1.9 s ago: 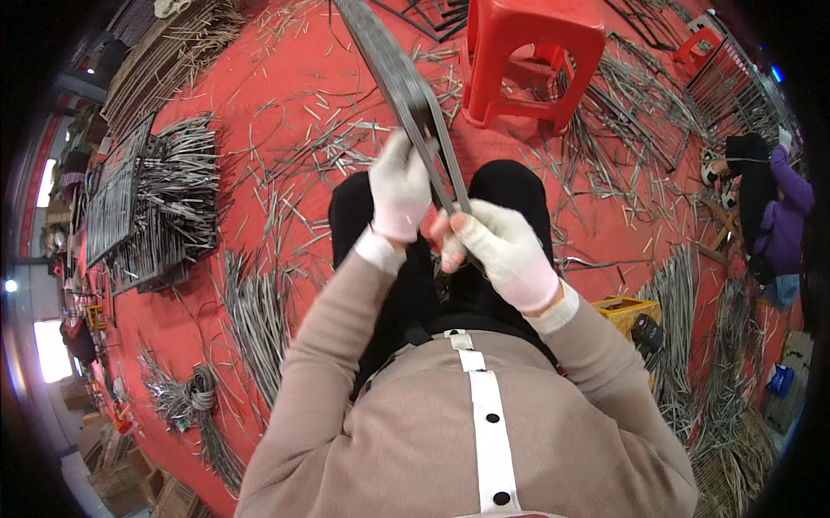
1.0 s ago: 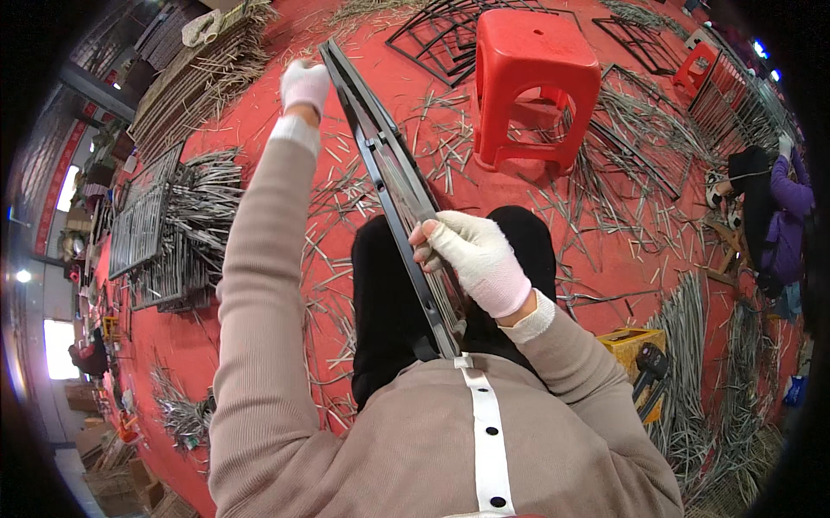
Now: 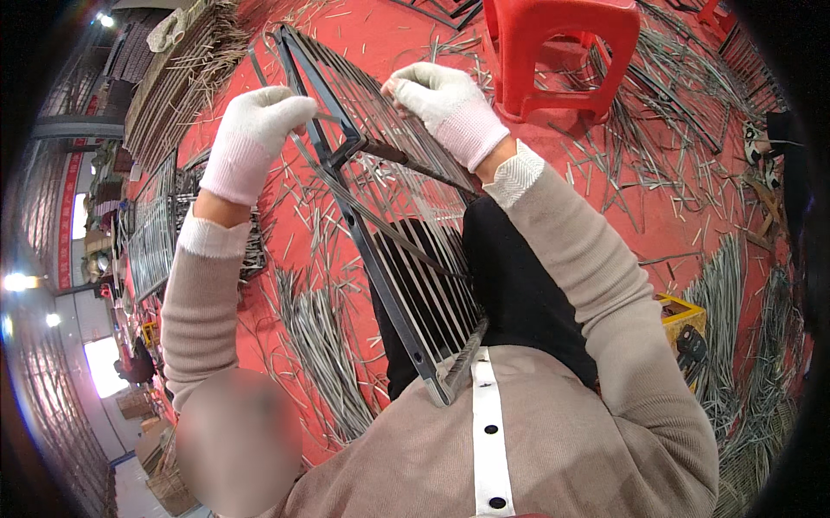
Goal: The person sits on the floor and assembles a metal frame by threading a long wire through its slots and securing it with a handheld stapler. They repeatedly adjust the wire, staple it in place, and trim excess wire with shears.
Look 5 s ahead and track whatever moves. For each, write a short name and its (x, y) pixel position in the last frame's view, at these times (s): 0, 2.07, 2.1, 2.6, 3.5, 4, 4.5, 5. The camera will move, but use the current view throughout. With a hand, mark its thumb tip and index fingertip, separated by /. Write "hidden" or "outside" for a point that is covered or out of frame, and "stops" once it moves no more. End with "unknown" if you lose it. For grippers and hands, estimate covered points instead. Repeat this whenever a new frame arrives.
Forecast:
slatted metal frame: (389, 201) (393, 213) (393, 212) (394, 209) (399, 204) (400, 201) (401, 217) (401, 208)
long flat gray wicker strip: (357, 205) (361, 211) (361, 211) (366, 216) (373, 220) (378, 217) (384, 214) (374, 212)
left hand: (306, 99)/(298, 121) (334, 97)/(326, 105) (336, 97)/(326, 107) (365, 114)/(338, 138) (359, 102)/(339, 127) (365, 116)/(338, 143) (375, 134)/(348, 143) (351, 135)/(344, 125)
right hand: (389, 83)/(384, 87) (369, 124)/(353, 121) (368, 125)/(353, 120) (375, 128)/(376, 141) (375, 122)/(385, 137) (387, 144)/(397, 165) (390, 163)/(388, 168) (395, 175)/(402, 176)

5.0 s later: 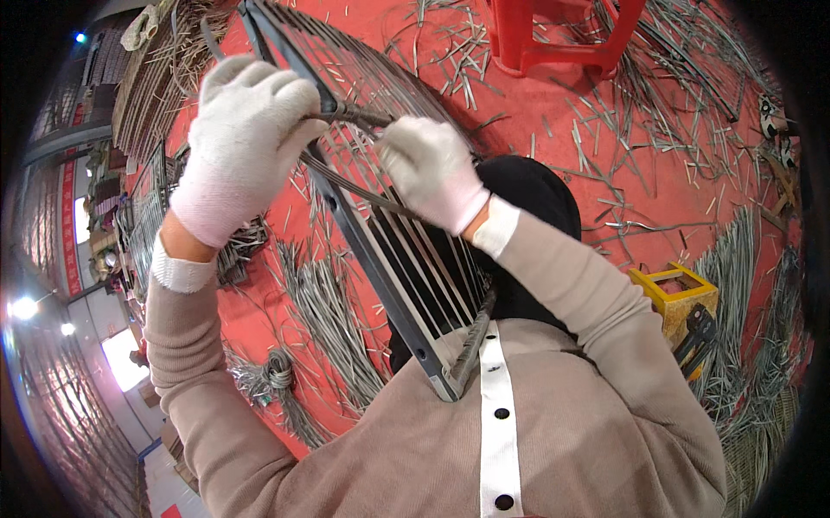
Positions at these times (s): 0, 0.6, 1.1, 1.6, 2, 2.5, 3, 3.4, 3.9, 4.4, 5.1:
slatted metal frame: (376, 194) (375, 164) (380, 146) (405, 136) (411, 140) (431, 131) (378, 151) (420, 189) (354, 164) (344, 171) (347, 181)
black pneumatic stapler: (696, 337) (696, 337) (696, 337) (696, 337) (696, 337) (696, 337) (696, 337) (694, 349) (714, 320) (591, 115) (257, 149)
long flat gray wicker strip: (357, 190) (367, 144) (359, 109) (381, 83) (376, 69) (371, 69) (408, 147) (297, 372) (546, 326) (597, 309) (594, 296)
left hand: (310, 119)/(299, 110) (325, 37)/(320, 22) (263, 53)/(257, 32) outside outside outside (315, 130)/(316, 110) (348, 239)/(372, 226) (412, 232)/(405, 228) (420, 236)/(403, 230) (421, 243)/(397, 235)
right hand: (371, 153)/(379, 152) (406, 188)/(417, 178) (434, 200)/(451, 205) (440, 202)/(451, 216) (447, 194)/(455, 207) (471, 191)/(478, 212) (576, 200)/(571, 196) (683, 319)/(699, 321) (696, 326)/(699, 327) (641, 176)/(643, 166) (377, 185)/(380, 157)

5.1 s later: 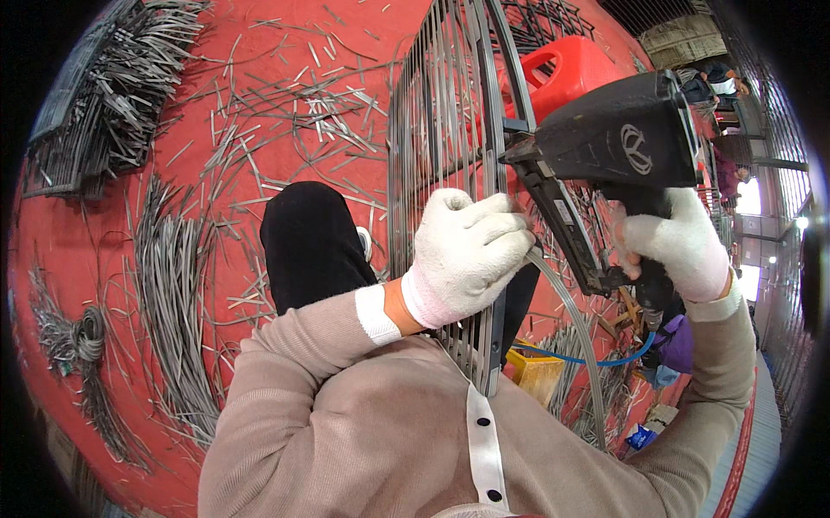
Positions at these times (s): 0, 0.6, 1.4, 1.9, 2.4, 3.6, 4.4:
slatted metal frame: (454, 168) (481, 169) (461, 208) (506, 196) (501, 179) (524, 166) (532, 224)
black pneumatic stapler: (616, 162) (595, 359) (552, 394) stops
metal shears: hidden hidden (477, 305) (546, 263) (554, 185) (615, 112) (615, 112)
long flat gray wicker strip: (577, 324) (488, 342) (455, 392) (428, 430) (458, 340) (355, 76) (492, 158)
left hand: (521, 256)/(527, 243) (487, 236)/(502, 236) (452, 225)/(437, 217) (503, 238)/(496, 227) (506, 255)/(527, 239) (443, 121)/(431, 46) (536, 245)/(534, 252)
right hand: (622, 228)/(612, 213) (585, 376)/(592, 357) (477, 313)/(473, 314) (537, 272)/(538, 261) (561, 202)/(567, 163) (597, 96)/(587, 80) (632, 288)/(629, 273)

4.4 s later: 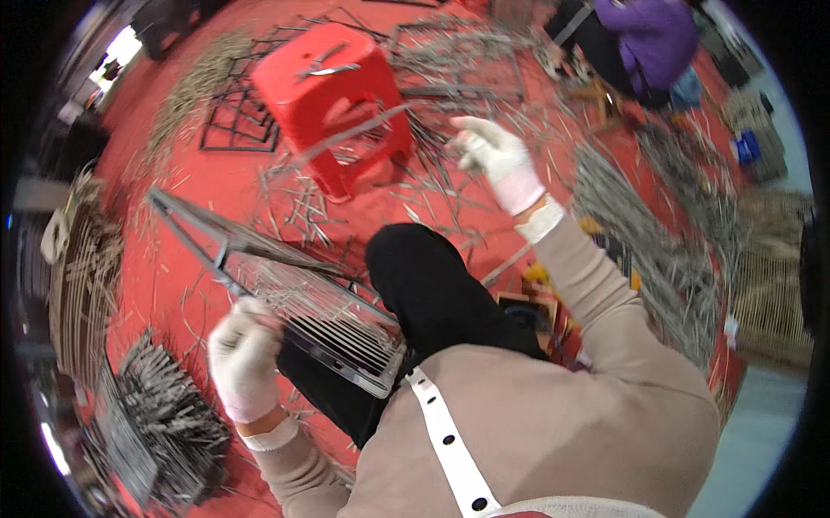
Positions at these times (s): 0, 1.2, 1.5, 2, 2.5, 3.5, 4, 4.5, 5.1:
slatted metal frame: (292, 285) (284, 278) (283, 280) (285, 280) (288, 281) (281, 300) (271, 293) (282, 304) (268, 299)
black pneumatic stapler: (615, 254) (354, 176) (187, 243) (144, 303) (139, 320) (608, 248) (590, 248) stops
long flat gray wicker strip: (240, 295) (242, 255) (241, 254) (243, 257) (247, 256) (242, 299) (259, 280) (247, 271) (237, 288)
left hand: (265, 326)/(268, 331) (203, 235)/(209, 237) (210, 225)/(215, 230) (212, 236)/(216, 237) (218, 234)/(217, 238) (220, 281)/(209, 274) (231, 261)/(219, 270) (219, 270)/(220, 257) (218, 281)/(212, 281)
right hand: (475, 136)/(461, 128) (438, 162)/(454, 170) (306, 184)/(314, 179) (229, 215)/(243, 211) (219, 225)/(232, 219) (602, 256)/(612, 240) (289, 288)/(280, 277) (251, 291)/(254, 290) (246, 296)/(257, 302)

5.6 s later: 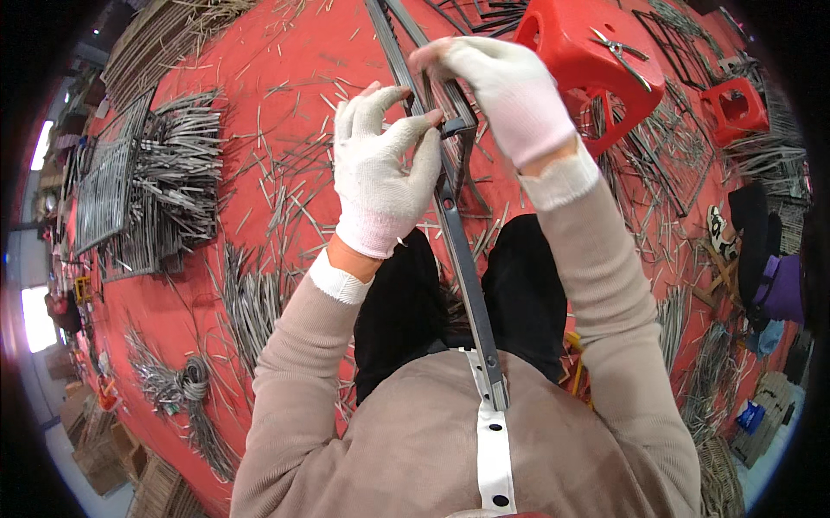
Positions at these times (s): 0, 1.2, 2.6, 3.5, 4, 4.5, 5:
slatted metal frame: (450, 194) (450, 199) (452, 193) (450, 202) (450, 209) (443, 200) (435, 208)
black pneumatic stapler: hidden hidden (635, 379) (601, 84) (589, 73) (692, 295) (635, 380)
long flat gray wicker strip: (432, 97) (429, 94) (433, 53) (482, 29) (491, 33) (438, 25) (350, 32)
left hand: (426, 134)/(431, 122) (437, 143)/(438, 124) (449, 94)/(444, 84) (460, 88)/(453, 84) (466, 84)/(463, 80) (441, 90)/(434, 88) (408, 87)/(410, 86)
right hand: (458, 49)/(436, 55) (427, 44)/(413, 55) (616, 398)/(632, 395) (612, 160)/(632, 192) (575, 132)/(612, 169) (682, 335)/(685, 314) (627, 386)/(643, 382)

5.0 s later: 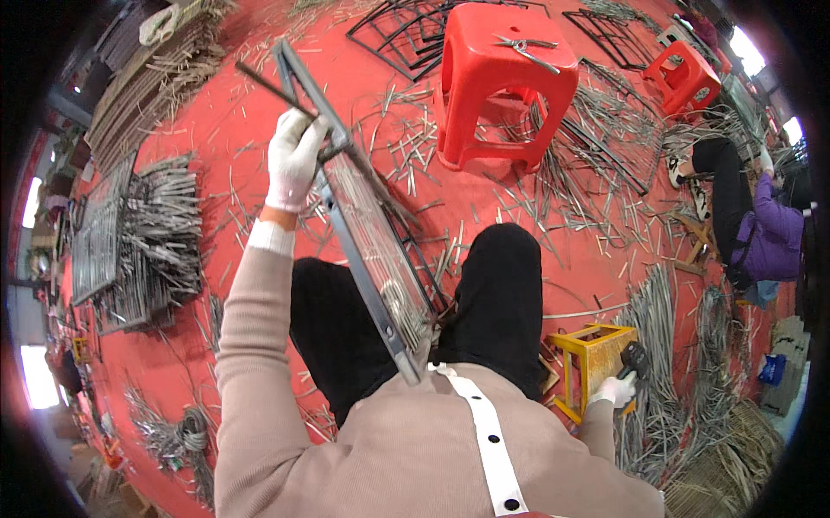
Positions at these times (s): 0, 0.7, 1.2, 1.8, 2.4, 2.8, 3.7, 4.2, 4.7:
slatted metal frame: (363, 220) (338, 211) (350, 212) (344, 212) (361, 204) (421, 211) (276, 155) (270, 161) (290, 161)
black pneumatic stapler: (633, 366) (624, 360) (600, 343) stops
metal shears: (524, 49) (525, 52) (395, 119) (479, 31) (544, 47) stops
long flat gray wicker strip: (272, 88) (250, 116) (259, 104) (245, 157) hidden hidden hidden hidden hidden
left hand: (322, 123)/(325, 122) (303, 140)/(302, 131) (304, 137)/(308, 138) (252, 177)/(249, 165) (352, 224)/(354, 229) (323, 190)/(312, 172) (198, 162)/(194, 143) (200, 175)/(186, 164) (226, 172)/(211, 146)
right hand: (620, 372)/(638, 364) (549, 77)/(543, 43) (445, 126)/(401, 87) (484, 53)/(483, 32) (355, 89)/(362, 71) (383, 107)/(386, 51) (544, 187)/(546, 142) (494, 274)/(493, 248) (485, 283)/(485, 261)

